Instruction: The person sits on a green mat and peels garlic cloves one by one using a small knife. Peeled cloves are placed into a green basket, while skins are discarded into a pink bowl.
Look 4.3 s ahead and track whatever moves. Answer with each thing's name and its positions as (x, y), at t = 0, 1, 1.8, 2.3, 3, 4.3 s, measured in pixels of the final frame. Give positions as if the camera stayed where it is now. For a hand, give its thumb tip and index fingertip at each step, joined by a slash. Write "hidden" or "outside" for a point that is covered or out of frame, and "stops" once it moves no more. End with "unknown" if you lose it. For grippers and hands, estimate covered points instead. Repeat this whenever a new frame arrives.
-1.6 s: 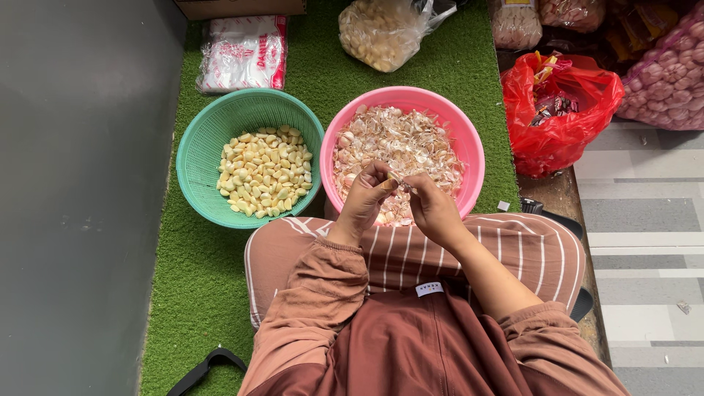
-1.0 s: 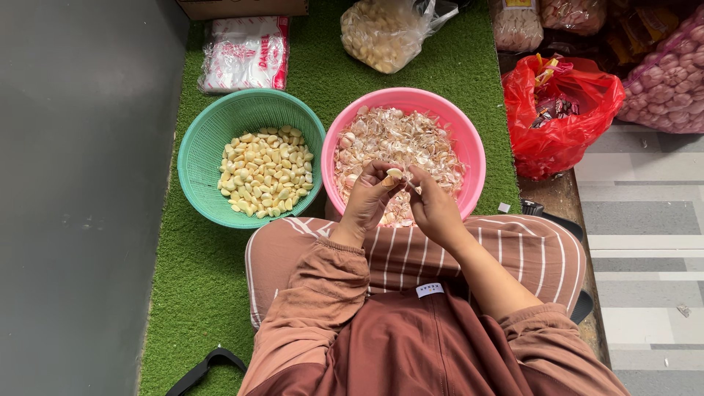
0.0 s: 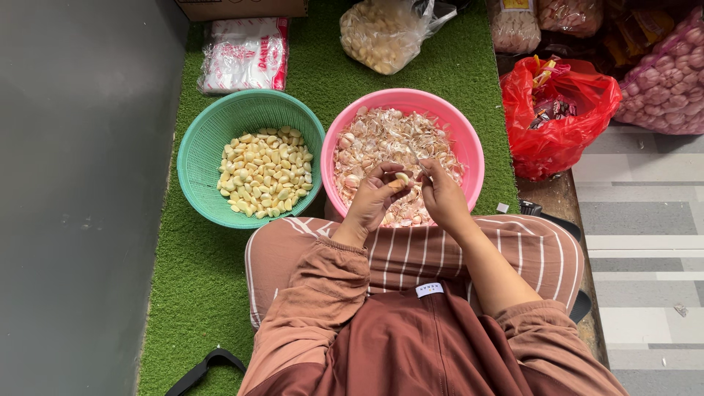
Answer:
small knife: (421, 169) (407, 181) (435, 166) (405, 183) stops
right hand: (425, 182)/(422, 161) (415, 193)/(410, 172) (435, 175)/(435, 158) (413, 194)/(408, 168) stops

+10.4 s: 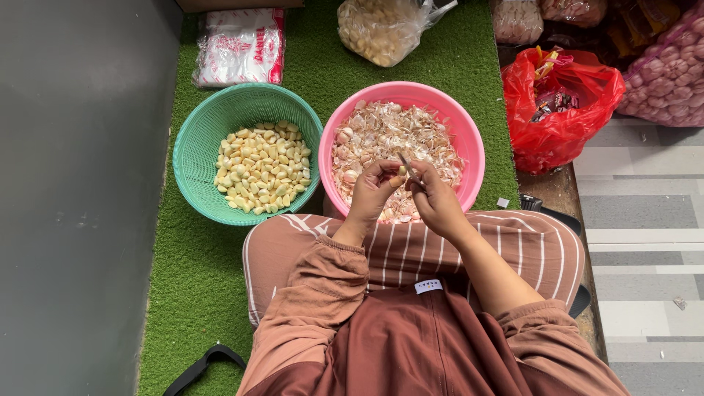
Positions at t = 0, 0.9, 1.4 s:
small knife: (414, 175) (422, 159) (421, 161)
garlic clove: (401, 172) (275, 144) hidden
left hand: (401, 179)/(401, 167) (274, 134)/(250, 139) (351, 171)/(349, 162)
right hand: (417, 190)/(412, 165) (417, 176)/(416, 169) (412, 174)/(414, 180)

